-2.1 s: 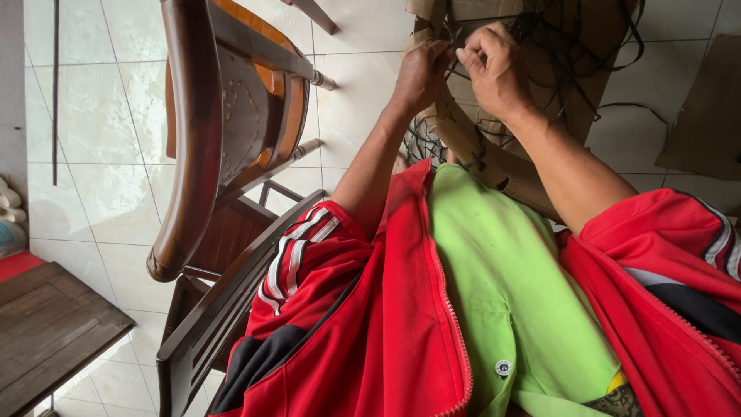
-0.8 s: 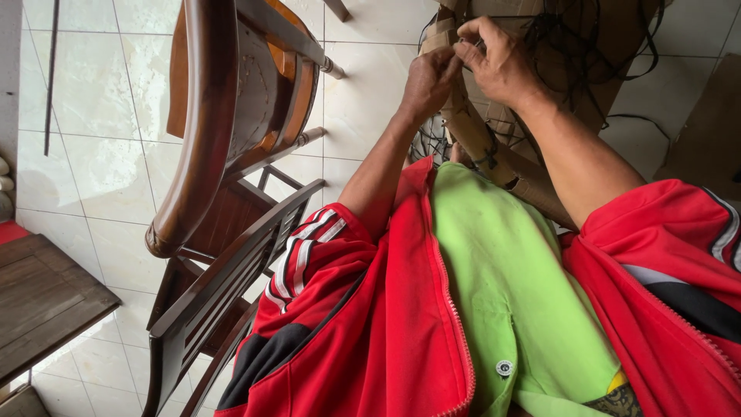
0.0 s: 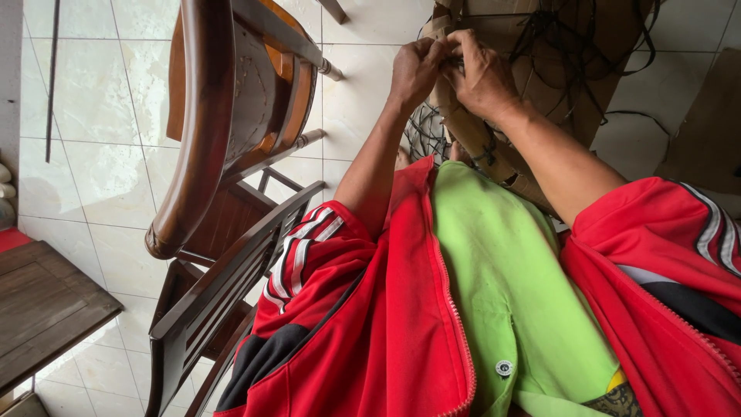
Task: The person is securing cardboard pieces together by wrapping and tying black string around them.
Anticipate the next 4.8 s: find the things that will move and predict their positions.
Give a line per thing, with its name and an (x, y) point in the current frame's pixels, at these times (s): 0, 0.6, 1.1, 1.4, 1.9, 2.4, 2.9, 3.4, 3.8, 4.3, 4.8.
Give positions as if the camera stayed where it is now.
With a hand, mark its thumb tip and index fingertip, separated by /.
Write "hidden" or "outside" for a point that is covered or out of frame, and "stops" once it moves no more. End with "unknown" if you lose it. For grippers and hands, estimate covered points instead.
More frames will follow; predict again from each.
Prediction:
black plastic string: (446, 53) (445, 59) (442, 59) (443, 54) (461, 56) (452, 48) (451, 41) (444, 41) (444, 44) stops
left hand: (444, 40)/(443, 63) (441, 31)/(432, 44) (444, 61)/(441, 61) (421, 59)/(425, 64) (440, 42)/(442, 47) (447, 53)/(448, 55) (448, 43)/(444, 46) (439, 53)/(431, 27) (440, 57)/(432, 25) (440, 50)/(434, 25) (454, 62)/(444, 48)
right hand: (443, 65)/(447, 42) (465, 62)/(461, 74) (452, 50)/(454, 55) (471, 38)/(472, 42) (484, 43)/(489, 60) (457, 21)/(461, 36) (452, 39)/(457, 45) (447, 41)/(451, 39) (451, 48)/(445, 44) stops

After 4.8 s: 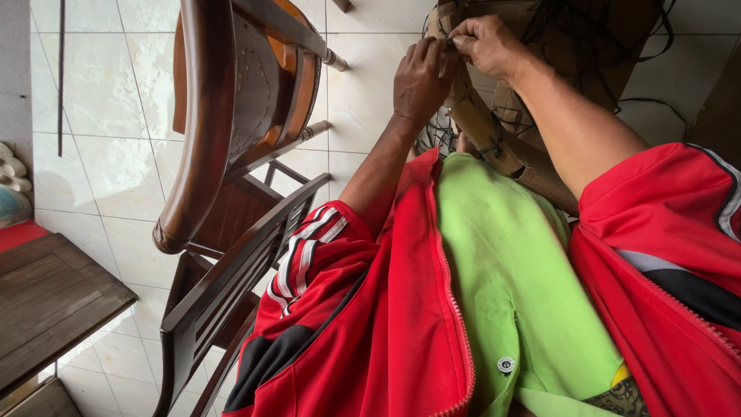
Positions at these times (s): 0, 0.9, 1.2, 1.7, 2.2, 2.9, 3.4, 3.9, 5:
left hand: (455, 57)/(445, 43) (431, 61)/(430, 62) (385, 103)/(377, 97) (390, 141)/(387, 142) (401, 171)/(398, 164) (601, 242)/(638, 203) (644, 251)/(663, 225) (683, 253)/(671, 235) (662, 232)/(645, 227)
right hand: (452, 39)/(447, 44) (468, 33)/(464, 30) (515, 59)/(526, 40) (505, 151)/(511, 146) (535, 180)/(540, 177) (634, 287)/(626, 280) (667, 266)/(660, 258) outside/(733, 212) outside

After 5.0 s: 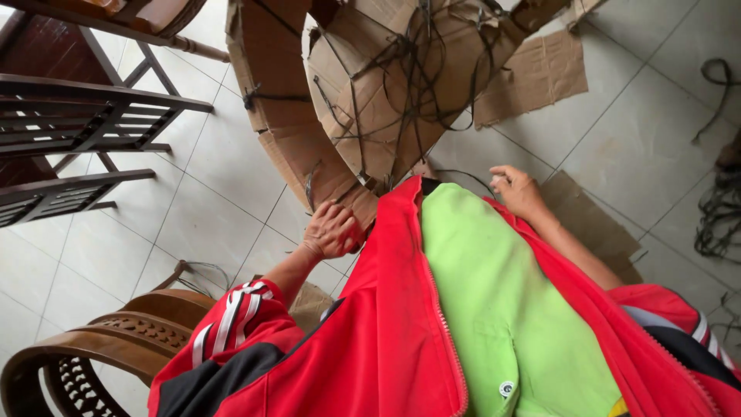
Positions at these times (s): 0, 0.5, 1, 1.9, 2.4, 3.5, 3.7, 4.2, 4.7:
black plastic string: hidden hidden hidden (399, 25) (425, 138) outside outside outside hidden
left hand: (356, 232)/(351, 225) (355, 225)/(350, 218) (464, 218)/(467, 210) (438, 75)/(424, 54) (416, 114)/(427, 101) (439, 88)/(455, 104) (498, 20)/(501, 35) outside (483, 9)/(499, 5)
right hand: (499, 180)/(490, 170) (449, 92)/(446, 76) (446, 66)/(424, 49) (430, 53)/(419, 52) (464, 129)/(452, 122) outside outside outside outside

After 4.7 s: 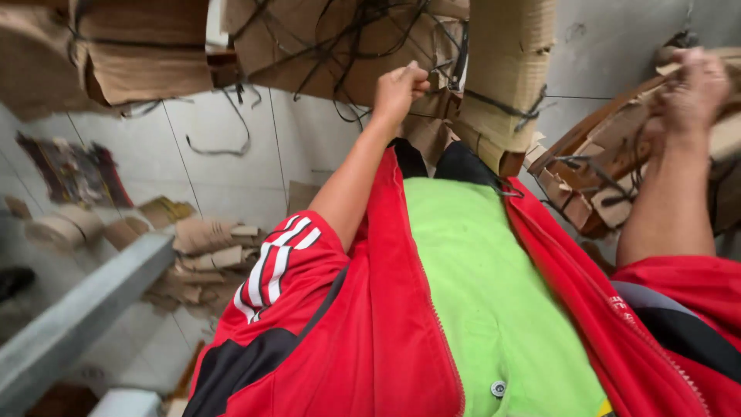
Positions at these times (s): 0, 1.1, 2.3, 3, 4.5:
black plastic string: hidden (561, 50) (555, 10) outside (521, 17)
left hand: (418, 64)/(431, 77) (452, 21)/(463, 21) outside/(521, 9) (570, 1)/(546, 26) outside
right hand: (687, 52)/(675, 59) (590, 54)/(580, 72) outside/(586, 8) outside (535, 11)/(540, 22)

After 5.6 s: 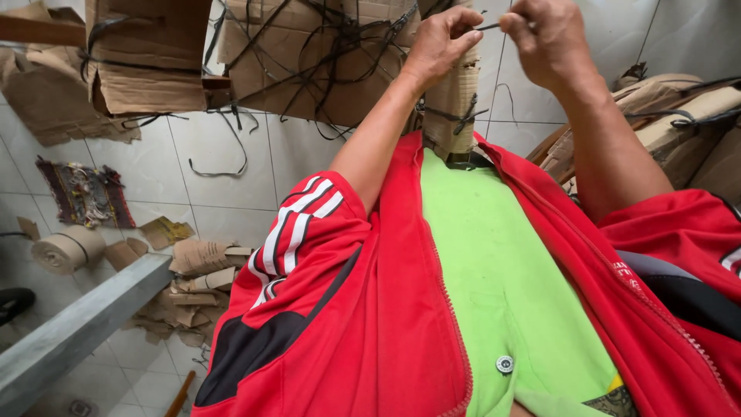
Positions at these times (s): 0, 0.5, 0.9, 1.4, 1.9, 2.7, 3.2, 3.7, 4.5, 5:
black plastic string: (486, 27) (471, 15) (469, 21) (470, 23) (465, 27) (466, 38) (460, 3) stops
black plastic string: hidden hidden hidden hidden hidden hidden hidden (364, 48) (525, 95) (425, 1)
left hand: (481, 32)/(482, 22) (477, 18)/(480, 23) (469, 9)/(460, 4) (461, 30)/(457, 0) (458, 29)/(457, 28) (446, 48)/(447, 49) (356, 74)/(358, 81) (353, 6)/(353, 14) (372, 1)/outside outside/(416, 11)
right hand: (501, 15)/(505, 26) (477, 11)/(477, 24) (469, 23)/(468, 22) (476, 17)/(467, 17) (473, 26)/(479, 40) (494, 14)/(505, 32) (460, 30)/outside (454, 25)/outside (659, 9)/(665, 11) outside

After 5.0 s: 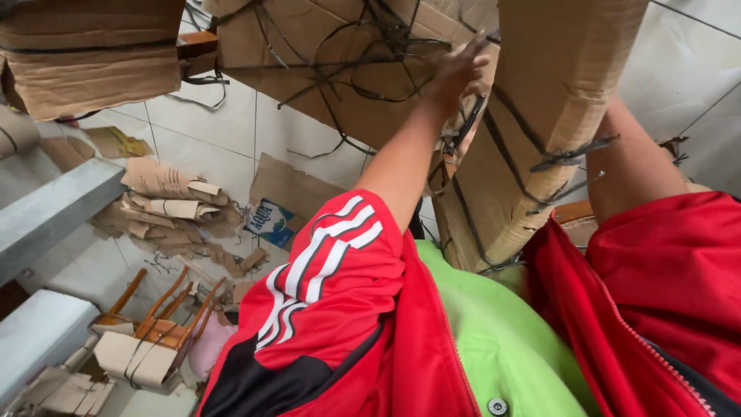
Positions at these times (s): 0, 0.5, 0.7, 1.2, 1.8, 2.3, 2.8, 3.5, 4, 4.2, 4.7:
black plastic string: (486, 38) (611, 57) (624, 84) (594, 59) (580, 65) (585, 55) (598, 38) (627, 75) (596, 47) (593, 38) (586, 46)
left hand: (480, 36)/(470, 46) (459, 18)/(474, 13) (508, 55)/(517, 44) (588, 54)/(596, 26) (553, 65)/(568, 64) (575, 81)/(573, 65) (524, 46)/(516, 64) (610, 59)/(611, 56) (604, 68)/(610, 61) (604, 53)/(596, 56) (575, 51)/(581, 25)
right hand: (593, 20)/(583, 20) (644, 57)/(636, 53) (700, 100)/(687, 93) (630, 87)/(611, 80) (592, 56)/(597, 64) (620, 44)/(598, 56) (727, 30)/(695, 36) (692, 68)/(685, 94) (623, 36)/(613, 66) (616, 30)/(605, 57) (600, 34)/(602, 61)

